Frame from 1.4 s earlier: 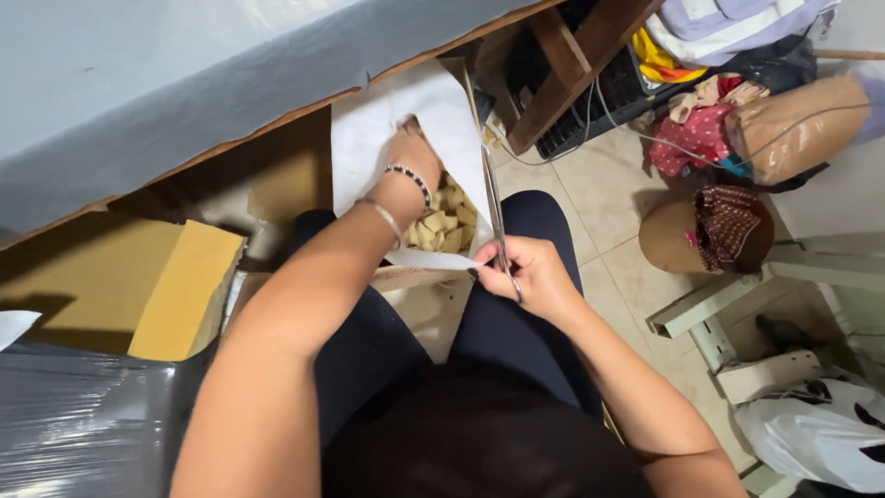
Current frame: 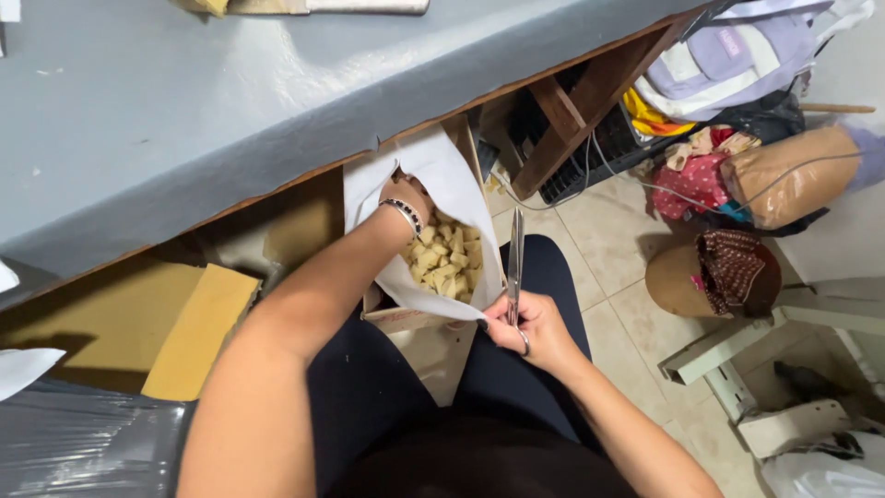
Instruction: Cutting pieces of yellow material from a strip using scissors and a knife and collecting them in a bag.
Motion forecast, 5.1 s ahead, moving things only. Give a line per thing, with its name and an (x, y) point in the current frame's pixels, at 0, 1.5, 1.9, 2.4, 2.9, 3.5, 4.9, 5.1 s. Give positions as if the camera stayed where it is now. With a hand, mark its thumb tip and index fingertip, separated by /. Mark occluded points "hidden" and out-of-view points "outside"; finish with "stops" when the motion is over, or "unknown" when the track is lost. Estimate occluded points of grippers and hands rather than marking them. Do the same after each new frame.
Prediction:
metal scissors: (514, 274) (514, 273) (496, 281) (494, 280) (563, 283) (549, 329) (505, 247) (510, 273)
white fabric bag of foam pieces: (429, 228) (427, 223) (417, 224) (417, 226) (434, 210) stops
long yellow foam strip: (207, 6) (207, 6) (207, 6) (207, 6) outside outside (338, 155) (253, 157)
left hand: (420, 206)/(417, 202) (457, 279)/(450, 228) (440, 261)/(428, 233) (433, 287)/(452, 269) outside outside (449, 313)/(423, 238) (411, 301)/(378, 239)
right hand: (481, 323)/(486, 319) (475, 320)/(478, 314) (463, 328)/(466, 323) (468, 324)/(469, 318) (539, 341)/(534, 334) (535, 379)/(511, 355) (451, 321)/(473, 260) (471, 368)/(490, 283)

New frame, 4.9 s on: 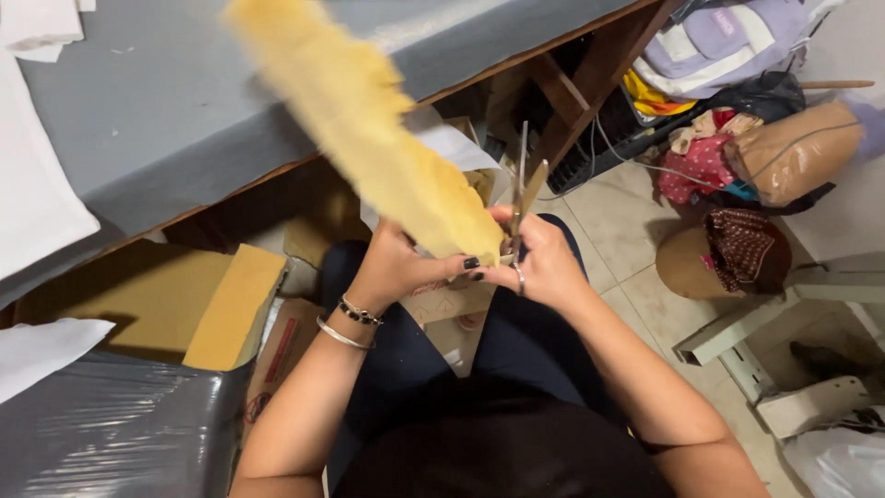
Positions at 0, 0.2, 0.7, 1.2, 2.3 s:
metal scissors: (520, 208) (525, 230) (479, 272) (468, 272) (469, 284)
long yellow foam strip: (366, 131) (294, 136) (373, 151) (379, 158) (399, 163)
left hand: (472, 265)/(446, 199) (437, 255)/(405, 202) (437, 259)/(404, 203) (428, 270)/(408, 216) (440, 279)/(426, 226)
right hand: (473, 277)/(491, 222) (493, 316)/(507, 244) (470, 351)/(488, 268) (464, 336)/(488, 286) (465, 335)/(490, 306)

